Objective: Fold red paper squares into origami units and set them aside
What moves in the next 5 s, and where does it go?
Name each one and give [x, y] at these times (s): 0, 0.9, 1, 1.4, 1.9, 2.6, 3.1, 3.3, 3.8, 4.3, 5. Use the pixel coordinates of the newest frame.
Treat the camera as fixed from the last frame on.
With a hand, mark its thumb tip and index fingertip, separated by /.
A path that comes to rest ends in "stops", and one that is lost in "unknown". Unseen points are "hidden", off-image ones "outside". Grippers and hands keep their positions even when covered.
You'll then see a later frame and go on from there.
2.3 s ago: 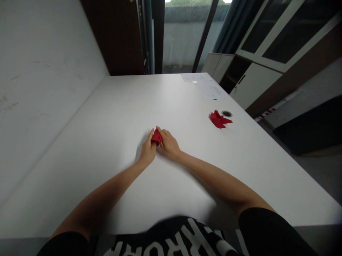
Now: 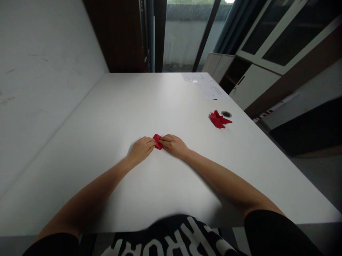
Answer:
left hand: [155, 146]/[158, 145] [154, 142]/[155, 141] [154, 142]/[155, 141] [155, 145]/[153, 145] [155, 145]/[155, 142] [154, 139]/[152, 133] [156, 140]/[155, 141] [155, 139]/[153, 140] [156, 141]/[153, 145] [155, 141]/[151, 147] [154, 139]/[152, 144]
right hand: [162, 146]/[157, 143] [163, 141]/[163, 142] [163, 141]/[164, 141] [166, 139]/[166, 141] [160, 142]/[160, 141] [164, 139]/[163, 137] [162, 141]/[160, 143] [161, 141]/[162, 147] [159, 143]/[162, 147] [159, 143]/[163, 149] [161, 139]/[165, 146]

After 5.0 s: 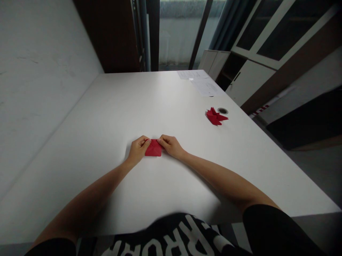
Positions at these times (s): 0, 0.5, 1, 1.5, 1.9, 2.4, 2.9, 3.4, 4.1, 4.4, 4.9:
folded red paper: [153, 148] [153, 148] [151, 145] [153, 146] [156, 142] [157, 137] [156, 140] [155, 144] stops
left hand: [151, 140]/[149, 145] [149, 139]/[150, 145] [145, 137]/[147, 140] [146, 138]/[147, 140] [149, 140]/[148, 139] [151, 141]/[149, 140] [152, 143]/[154, 141] [148, 146]/[151, 145] [152, 149]/[153, 149] stops
right hand: [158, 140]/[162, 146] [159, 139]/[161, 146] [156, 144]/[156, 143] [153, 151]/[150, 147] [156, 143]/[156, 143] [162, 136]/[162, 138] [158, 142]/[157, 142] [159, 145]/[156, 145] [160, 147]/[159, 147] [161, 147]/[160, 148] [163, 146]/[163, 147]

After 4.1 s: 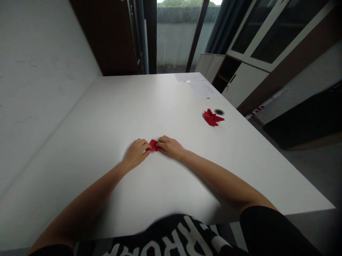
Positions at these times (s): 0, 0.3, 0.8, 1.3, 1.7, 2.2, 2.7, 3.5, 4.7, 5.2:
left hand: [150, 151]/[151, 150] [150, 149]/[150, 150] [150, 148]/[149, 149] [149, 146]/[147, 149] [149, 146]/[148, 147] [151, 146]/[150, 144] [152, 147]/[149, 146] [151, 144]/[149, 146] [150, 143]/[150, 146] [148, 140]/[148, 146]
right hand: [158, 149]/[157, 149] [159, 148]/[158, 149] [161, 148]/[161, 149] [159, 144]/[160, 145] [162, 142]/[162, 145] [160, 141]/[159, 142] [158, 144]/[156, 144] [157, 140]/[159, 142] [153, 146]/[153, 150] [154, 143]/[160, 149]

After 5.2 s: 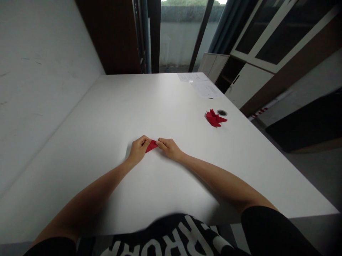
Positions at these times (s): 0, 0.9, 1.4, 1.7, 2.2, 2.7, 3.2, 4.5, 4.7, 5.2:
folded red paper: [152, 146] [158, 135] [155, 132] [155, 133] [157, 136] [158, 138] [158, 136] [157, 136] [158, 136] [158, 139]
left hand: [151, 140]/[150, 145] [153, 131]/[152, 137] [152, 130]/[152, 136] [152, 131]/[151, 137] [154, 133]/[155, 139] [155, 133]/[156, 139] [154, 133]/[155, 138] [156, 136]/[155, 133] [155, 136]/[156, 136] [156, 136]/[158, 136]
right hand: [157, 142]/[162, 149] [157, 135]/[159, 142] [156, 140]/[158, 145] [158, 136]/[161, 144] [160, 135]/[160, 141] [161, 136]/[161, 139] [160, 136]/[161, 136] [160, 136]/[160, 136] [161, 136]/[160, 133] [159, 137]/[157, 138]

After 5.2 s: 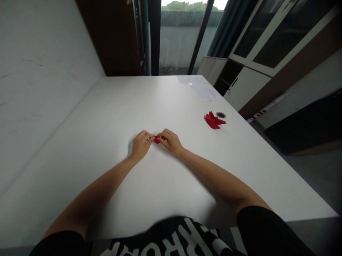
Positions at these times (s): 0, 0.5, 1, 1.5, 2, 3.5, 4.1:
left hand: [155, 138]/[157, 137] [156, 139]/[157, 140] [155, 140]/[157, 142] [149, 134]/[150, 136] [148, 133]/[150, 134] [151, 135]/[154, 135] [150, 135]/[154, 132]
right hand: [158, 138]/[156, 139] [161, 139]/[160, 141] [159, 142]/[158, 142] [164, 138]/[163, 138] [160, 141]/[157, 136] [162, 135]/[161, 136] [162, 133]/[165, 134]

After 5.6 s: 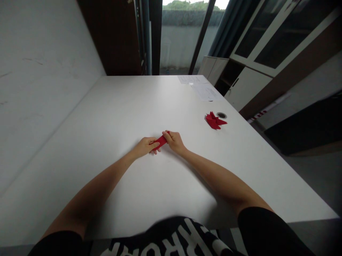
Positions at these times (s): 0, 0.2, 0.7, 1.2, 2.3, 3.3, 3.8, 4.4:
folded red paper: [160, 142] [160, 141] [160, 137] [159, 136] [161, 141] [159, 142] [162, 135] [160, 134]
left hand: [161, 144]/[160, 147] [161, 144]/[161, 148] [161, 144]/[158, 148] [160, 143]/[158, 149] [162, 150]/[160, 155] [161, 141]/[160, 150] [157, 138]/[154, 150] [160, 142]/[157, 145]

